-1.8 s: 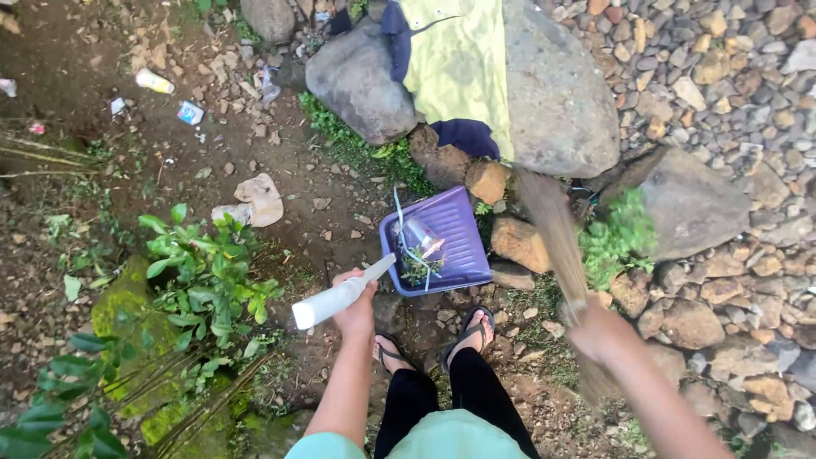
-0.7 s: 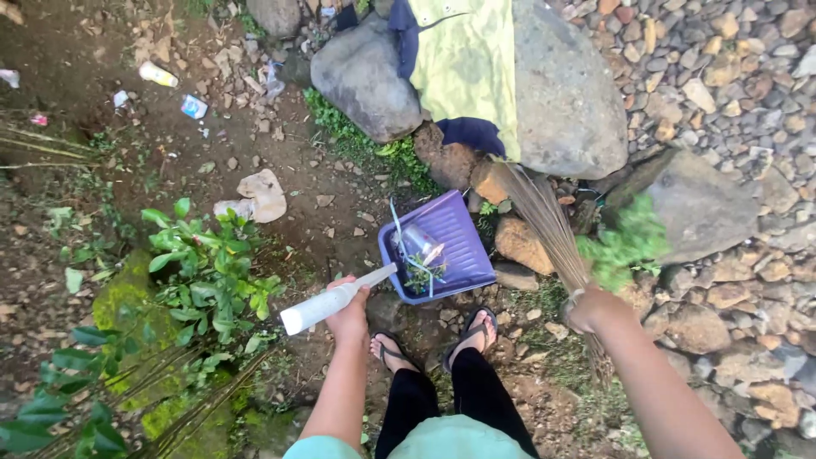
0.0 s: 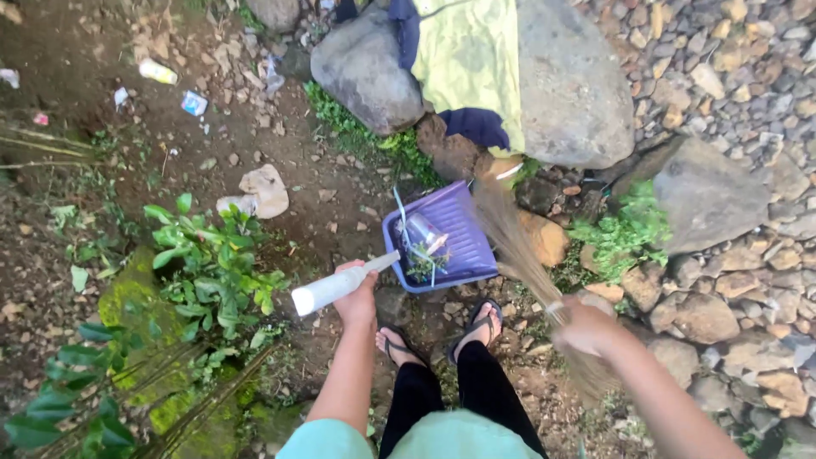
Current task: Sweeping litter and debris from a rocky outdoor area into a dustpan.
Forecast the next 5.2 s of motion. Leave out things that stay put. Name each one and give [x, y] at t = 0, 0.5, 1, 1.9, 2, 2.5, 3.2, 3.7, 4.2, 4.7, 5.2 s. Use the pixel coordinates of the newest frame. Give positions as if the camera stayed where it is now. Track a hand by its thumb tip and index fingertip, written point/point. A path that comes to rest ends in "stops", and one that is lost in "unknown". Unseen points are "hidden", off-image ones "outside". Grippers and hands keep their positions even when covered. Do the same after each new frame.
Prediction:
purple dustpan with long white handle: [439, 240] [438, 236] [396, 236] [341, 231] [331, 225] [319, 216] [320, 214] [301, 231] [302, 232] [319, 219] [417, 228]
stick broom: [537, 283] [502, 304] [493, 274] [413, 285] [426, 261] [380, 295] [398, 281] [376, 266] [385, 295] [521, 310] [576, 292]
clear plastic cup with straw: [425, 233] [419, 229] [385, 229] [333, 222] [327, 214] [301, 214] [304, 201] [283, 216] [283, 223] [304, 198] [410, 201]
small white plastic strip: [509, 171] hidden hidden [394, 182] [383, 183] [386, 190] [326, 214] [303, 224] [305, 227] [327, 215] [433, 230]
left hand: [375, 272]/[360, 264] [377, 267]/[362, 258] [320, 298]/[304, 291] [280, 262]/[267, 255] [271, 265]/[258, 257] [268, 251]/[255, 244] [259, 255]/[245, 248] [233, 274]/[219, 269] [239, 277]/[223, 271] [258, 288]/[245, 281] [339, 280]/[329, 268]
right hand: [558, 343]/[565, 294] [533, 368]/[534, 320] [491, 321]/[510, 295] [408, 335]/[420, 306] [416, 303]/[433, 279] [387, 340]/[397, 313] [396, 324]/[420, 286] [372, 300]/[388, 289] [383, 337]/[410, 303] [498, 372]/[531, 352] [563, 345]/[578, 322]

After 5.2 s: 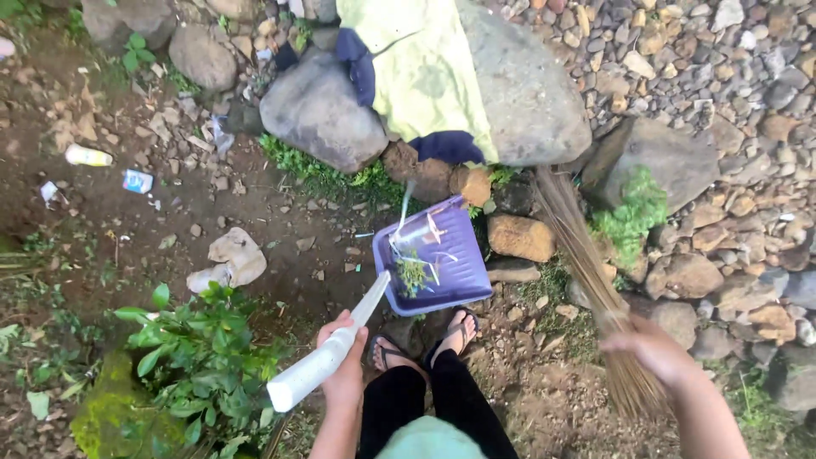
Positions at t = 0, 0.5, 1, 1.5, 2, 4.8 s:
purple dustpan with long white handle: [430, 259] [444, 248] [451, 257] [438, 263] [459, 242] [480, 186]
stick broom: [594, 283] [639, 301] [542, 299] [365, 293] [397, 283] [373, 241]
clear plastic cup with straw: [417, 233] [433, 222] [445, 226] [433, 234] [452, 214] [462, 162]
small white plastic strip: [445, 256] [459, 247] [472, 252] [455, 264] [478, 239] [502, 166]
left hand: [365, 331]/[352, 322] [381, 325]/[368, 315] [377, 319]/[362, 312] [328, 270]/[362, 273] [371, 303]/[375, 279] [460, 318]/[459, 296]
right hand: [600, 337]/[602, 310] [652, 355]/[662, 314] [579, 341]/[554, 346] [349, 298]/[337, 318] [400, 275]/[436, 320] [471, 224]/[454, 239]

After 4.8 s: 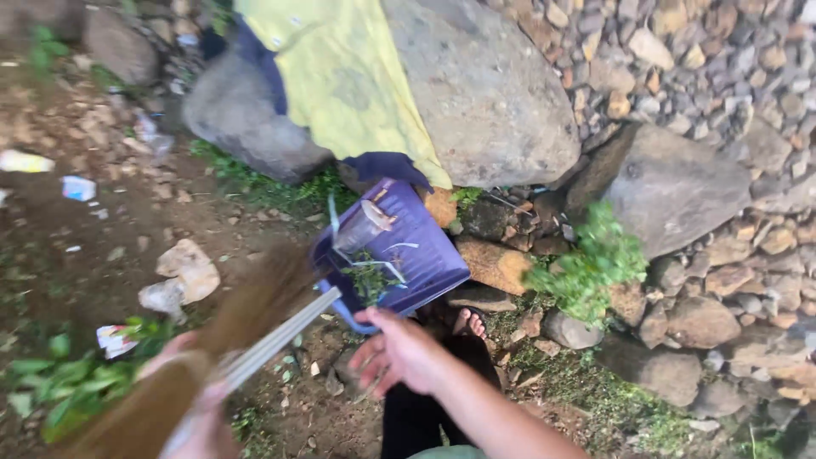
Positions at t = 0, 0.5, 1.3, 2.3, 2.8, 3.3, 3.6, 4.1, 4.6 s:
purple dustpan with long white handle: [388, 258] [306, 377] [329, 352] [358, 335] [354, 339] [354, 339] [357, 340] [359, 334] [354, 331]
stick broom: [204, 363] outside [500, 374] [541, 363] [531, 376] [503, 394] [524, 410] [551, 396] [512, 395]
clear plastic cup with straw: [362, 224] [304, 335] [320, 314] [348, 300] [346, 300] [343, 302] [301, 330] [335, 306] [331, 302]
left hand: outside/[332, 431] outside [272, 434]/[255, 439] [296, 401]/[277, 403] [300, 405]/[282, 407] [296, 409]/[280, 408] [298, 410]/[281, 407] [304, 407]/[287, 404] [307, 403]/[290, 400]
right hand: [374, 309]/[363, 316] outside/[337, 457] [512, 456]/[530, 362] [568, 414]/[561, 349] [567, 453]/[544, 378] [516, 458]/[521, 376] outside/[563, 418] outside/[585, 392] outside/[536, 384]

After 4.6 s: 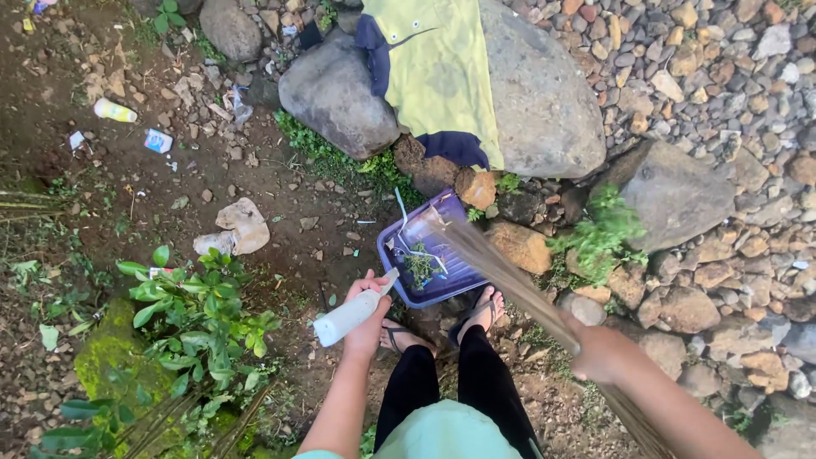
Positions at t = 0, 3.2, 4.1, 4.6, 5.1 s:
purple dustpan with long white handle: [433, 251] outside [19, 166] [27, 174] [44, 178]
stick broom: [546, 312] [94, 37] [100, 65] [110, 68] [70, 89]
clear plastic cup with straw: [420, 227] outside [5, 175] [22, 191] [41, 194]
yellow and white cup: [115, 111] [115, 111] [88, 116] [68, 153] outside
blue and white packet: [158, 142] [158, 142] [158, 142] [150, 188] hidden
left hand: [389, 302]/[380, 294] outside [50, 183]/[35, 188] [60, 197]/[47, 204] [81, 200]/[71, 211]
right hand: [582, 370]/[564, 307] [190, 72]/[203, 67] [119, 54]/[126, 50] [114, 24]/[134, 31] [58, 30]/[83, 46]

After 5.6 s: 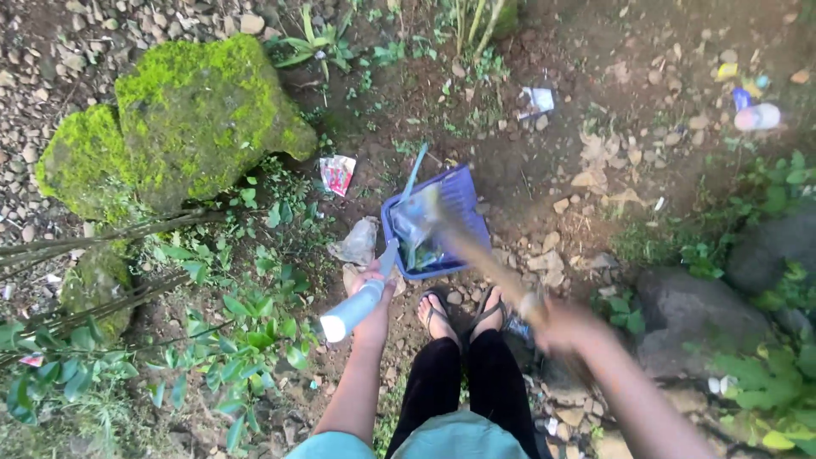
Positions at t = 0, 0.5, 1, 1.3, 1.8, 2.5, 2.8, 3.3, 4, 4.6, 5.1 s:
purple dustpan with long white handle: [435, 226] [427, 225] [421, 224] [421, 206] [474, 157] [492, 150] [498, 147] [496, 150] [496, 146] [495, 151] [487, 151]
stick broom: [507, 283] [539, 313] [570, 293] [573, 248] [625, 142] [637, 146] [654, 175] [628, 182] [624, 175] [613, 148] [638, 176]
clear plastic cup with straw: [409, 222] [411, 230] [401, 225] [402, 213] [453, 165] [472, 155] [477, 153] [477, 157] [477, 153] [478, 161] [464, 163]
yellow and white cup: [433, 204] [424, 203] [447, 192] [451, 166] [504, 116] [505, 134] [523, 143] [547, 150] [522, 157] [521, 162] [509, 163]
blue and white packet: hidden hidden [404, 207] [400, 193] [439, 156] [445, 153] [448, 154] [448, 155] [449, 149] [449, 157] hidden
flattened white carton: [539, 101] [539, 101] [539, 101] [539, 101] [539, 101] [539, 101] [540, 98] [530, 103] [524, 106] [513, 118] [467, 147]
left hand: [394, 285]/[382, 279] [379, 285]/[366, 280] [372, 283]/[359, 281] [335, 304]/[321, 302] [412, 231]/[397, 231] [446, 205]/[433, 204] [449, 200]/[436, 198] [447, 211]/[430, 209] [440, 214]/[426, 212] [447, 213]/[432, 211] [447, 212]/[433, 209]
right hand: [547, 346]/[547, 317] [564, 378]/[571, 360] [576, 358]/[598, 342] [582, 320]/[602, 303] [634, 203]/[647, 192] [671, 187]/[667, 175] [731, 228]/[715, 183] [692, 219]/[673, 197] [674, 207]/[658, 199] [665, 189]/[655, 176] [705, 224]/[696, 186]

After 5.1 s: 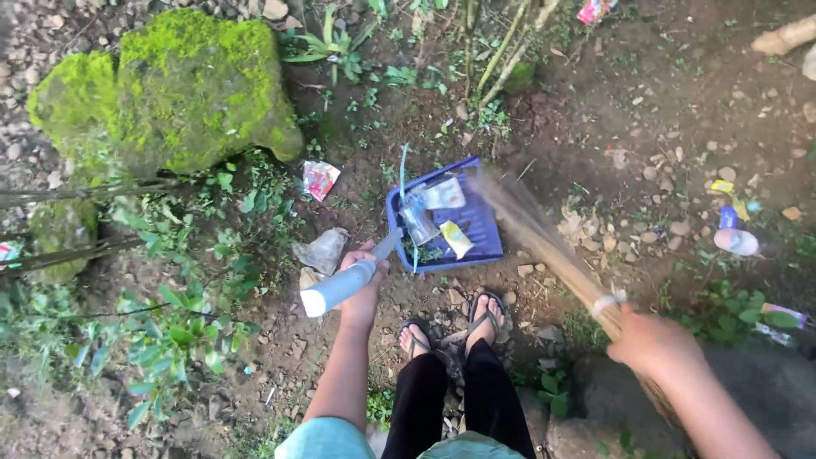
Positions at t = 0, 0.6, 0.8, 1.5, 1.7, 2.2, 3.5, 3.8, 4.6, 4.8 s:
purple dustpan with long white handle: [444, 217] [455, 219] [469, 219] [653, 177] [649, 172] [642, 166] [622, 169] [621, 174] [590, 201] [584, 204]
stick broom: [580, 283] [667, 282] [752, 305] [758, 307] [801, 335] [728, 297] [676, 303] [755, 340] [705, 312] [616, 326]
clear plastic cup with straw: [418, 222] [428, 223] [444, 222] [625, 171] [624, 161] [615, 156] [594, 149] [593, 167] [563, 191] [559, 194]
yellow and white cup: [455, 238] [466, 240] [482, 241] [650, 205] [645, 198] [641, 193] [618, 200] [621, 200] [590, 229] [587, 232]
flattened white carton: [442, 194] [448, 192] [457, 195] [630, 164] [625, 160] [610, 158] hidden [594, 168] [567, 198] [564, 197]
pale pink plastic cup: [736, 241] [736, 241] [736, 241] [729, 205] [701, 177] [723, 136] [637, 151] [681, 150] [618, 178] [622, 180]
dark blue wrapper: [728, 218] [728, 218] [728, 218] [745, 217] [750, 217] hidden [591, 93] stops
small yellow wrapper: [722, 186] [722, 186] [722, 186] [722, 186] [722, 186] [699, 179] hidden [606, 191] [594, 209] [583, 223]
left hand: [389, 265]/[375, 259] [374, 274]/[360, 266] [388, 289]/[375, 285] [609, 226]/[595, 213] [623, 211]/[615, 197] [613, 176]/[607, 165] [603, 186]/[603, 184] [585, 214]/[577, 202] [570, 239]/[565, 227] [565, 238]/[568, 232]
right hand: [621, 353]/[629, 310] [638, 345]/[663, 337] [707, 349]/[735, 352] [758, 367]/[768, 372] [805, 405]/[805, 402] [737, 354]/[745, 339] [736, 400]/[735, 361] [740, 402]/[765, 396] [683, 362]/[700, 358] [620, 388]/[624, 363]

